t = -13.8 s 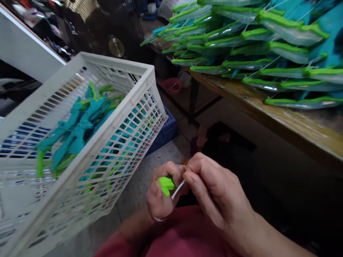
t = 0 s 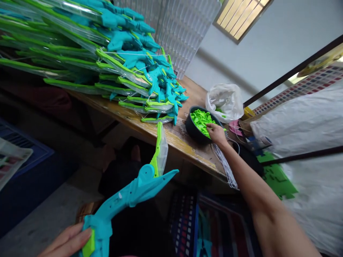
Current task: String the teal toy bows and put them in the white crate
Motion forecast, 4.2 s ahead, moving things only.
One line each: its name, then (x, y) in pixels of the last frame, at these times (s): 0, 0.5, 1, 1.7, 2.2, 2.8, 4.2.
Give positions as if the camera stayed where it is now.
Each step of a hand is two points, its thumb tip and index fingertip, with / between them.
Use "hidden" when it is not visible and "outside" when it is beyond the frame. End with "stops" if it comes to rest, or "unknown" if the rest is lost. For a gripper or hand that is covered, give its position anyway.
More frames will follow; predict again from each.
teal and green toy bow: hidden (99, 223) (95, 243) outside (96, 248) (110, 226) hidden
small green plastic cap: hidden hidden (189, 140) (106, 241) (105, 242) (104, 235) hidden

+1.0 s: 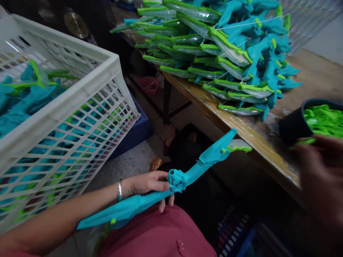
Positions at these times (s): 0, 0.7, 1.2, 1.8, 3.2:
teal and green toy bow: (176, 182) (171, 193) (171, 186) (177, 180) hidden
small green plastic cap: (305, 142) (179, 187) (177, 187) (174, 182) hidden
left hand: (172, 187)/(181, 191) (175, 190)/(182, 195) (180, 196)/(174, 195) (178, 186)/(173, 189) unknown
right hand: (288, 144)/(297, 140) (179, 192)/(180, 191) (181, 196)/(177, 185) (177, 188)/(184, 208) (336, 188)/(337, 193)

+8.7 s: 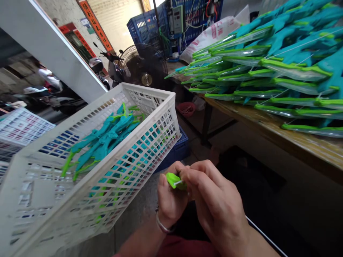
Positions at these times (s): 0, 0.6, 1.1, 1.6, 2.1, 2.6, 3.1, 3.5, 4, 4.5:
teal and green toy bow: (174, 181) (176, 179) (175, 171) (192, 187) (206, 220) (207, 226) (204, 221) (205, 220) (205, 215) (206, 215)
white bow string: (260, 232) (254, 222) (248, 211) (259, 201) (237, 193) (309, 244) (299, 238) (298, 238) (295, 234) (289, 226)
left hand: (162, 172)/(182, 184) (164, 170)/(183, 181) (164, 165)/(186, 176) (188, 178)/(193, 172) (194, 182)/(197, 164) (200, 183)/(202, 185) (197, 176)/(201, 185) (203, 174)/(200, 188) (206, 175)/(202, 183) (204, 172)/(200, 186)
right hand: (188, 180)/(182, 184) (189, 175)/(183, 178) (182, 177)/(176, 178) (200, 183)/(190, 169) (280, 160)/(274, 170) (214, 186)/(206, 191) (205, 181)/(209, 193) (212, 179)/(206, 183) (210, 174)/(210, 180) (210, 180)/(207, 180)

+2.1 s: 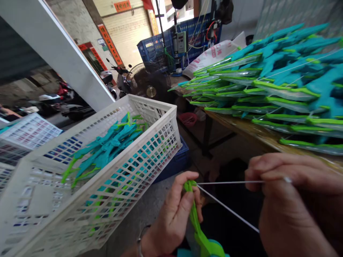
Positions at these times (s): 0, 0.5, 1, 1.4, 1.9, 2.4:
teal and green toy bow: (200, 234) (201, 241) (199, 236) (200, 235) (200, 230) (202, 230)
white bow string: (225, 206) outside outside outside (287, 253) (282, 245)
left hand: (190, 194)/(194, 176) (196, 196)/(198, 197) (194, 188)/(197, 198) (199, 187)/(197, 201) (202, 188)/(199, 196) (201, 185)/(197, 199)
right hand: (261, 177)/(256, 186) (207, 199)/(200, 204) (201, 193)/(205, 206) (208, 192)/(202, 196) (206, 187)/(206, 193) (206, 193)/(203, 193)

